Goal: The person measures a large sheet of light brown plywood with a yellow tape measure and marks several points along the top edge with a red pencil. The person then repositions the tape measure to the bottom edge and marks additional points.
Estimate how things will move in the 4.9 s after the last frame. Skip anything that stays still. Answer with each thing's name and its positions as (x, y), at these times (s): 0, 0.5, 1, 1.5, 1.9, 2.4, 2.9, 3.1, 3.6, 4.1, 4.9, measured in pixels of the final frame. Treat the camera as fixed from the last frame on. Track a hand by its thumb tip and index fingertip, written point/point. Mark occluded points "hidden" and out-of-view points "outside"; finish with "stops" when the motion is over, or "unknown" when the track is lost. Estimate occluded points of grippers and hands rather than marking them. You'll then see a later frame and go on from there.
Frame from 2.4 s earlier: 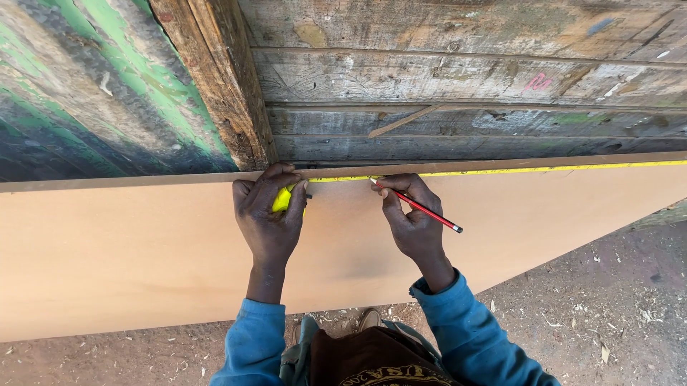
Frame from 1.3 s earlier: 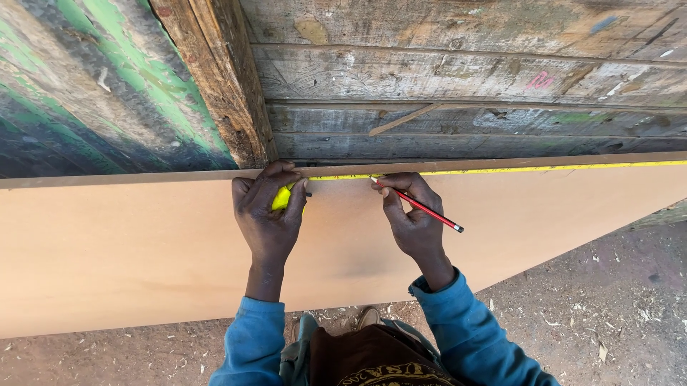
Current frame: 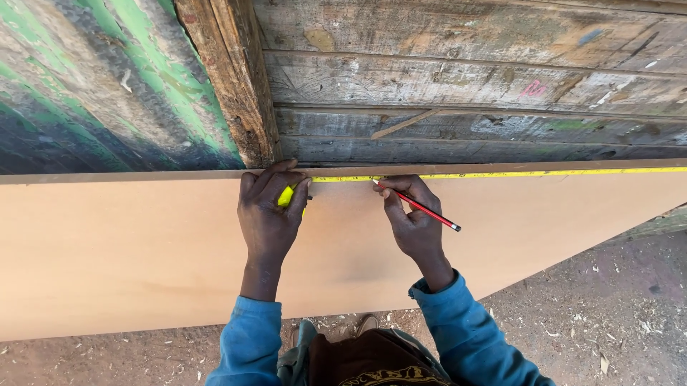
red pencil: (418, 206) (418, 212) (367, 273) (315, 344) (327, 358) (320, 348) (338, 324) (346, 309) (362, 291) (389, 288) (392, 292)
right hand: (386, 190)/(380, 184) (387, 195)/(380, 190) (337, 272)/(327, 267) (288, 339)/(279, 337) (288, 338)/(294, 349) (292, 341)/(290, 342) (306, 313)/(302, 318) (315, 298)/(309, 307) (338, 285)/(328, 286) (367, 278)/(355, 278) (371, 290)/(363, 294)

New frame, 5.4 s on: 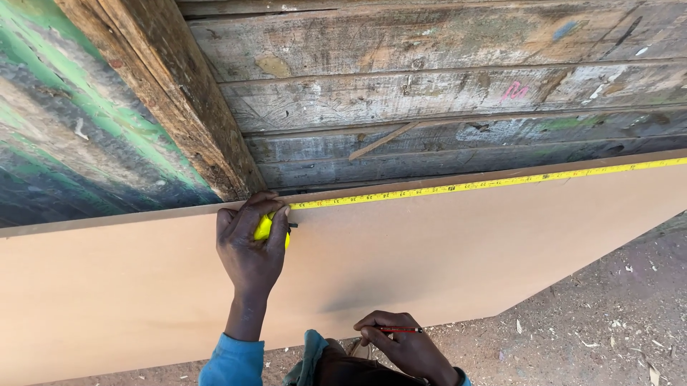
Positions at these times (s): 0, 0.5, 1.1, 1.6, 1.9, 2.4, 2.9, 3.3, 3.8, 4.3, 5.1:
red pencil: (389, 329) (391, 332) (401, 341) (403, 348) (406, 350) (407, 303) (433, 283) (385, 272) (384, 275) (380, 268) (379, 278)
right hand: (362, 328)/(357, 335) (366, 330)/(359, 338) (375, 338)/(365, 344) (376, 343)/(366, 346) (380, 345)/(370, 347) (378, 301)/(373, 299) (406, 274)/(398, 270) (373, 290)/(369, 297) (375, 290)/(368, 284) (371, 288)/(367, 285) (372, 293)/(369, 291)

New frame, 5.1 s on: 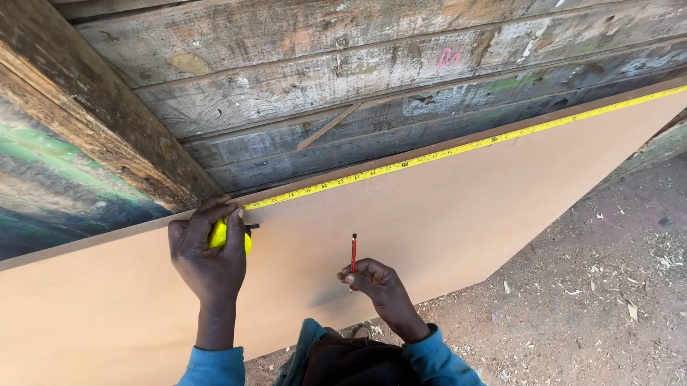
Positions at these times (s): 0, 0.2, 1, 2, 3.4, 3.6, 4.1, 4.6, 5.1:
red pencil: (353, 262) (350, 263) (354, 260) (397, 239) (386, 248) stops
right hand: (348, 277)/(345, 276) (348, 277)/(342, 275) (350, 274)/(344, 274) (395, 248)/(388, 253) (393, 257)/(383, 274) (395, 255)/(384, 273) stops

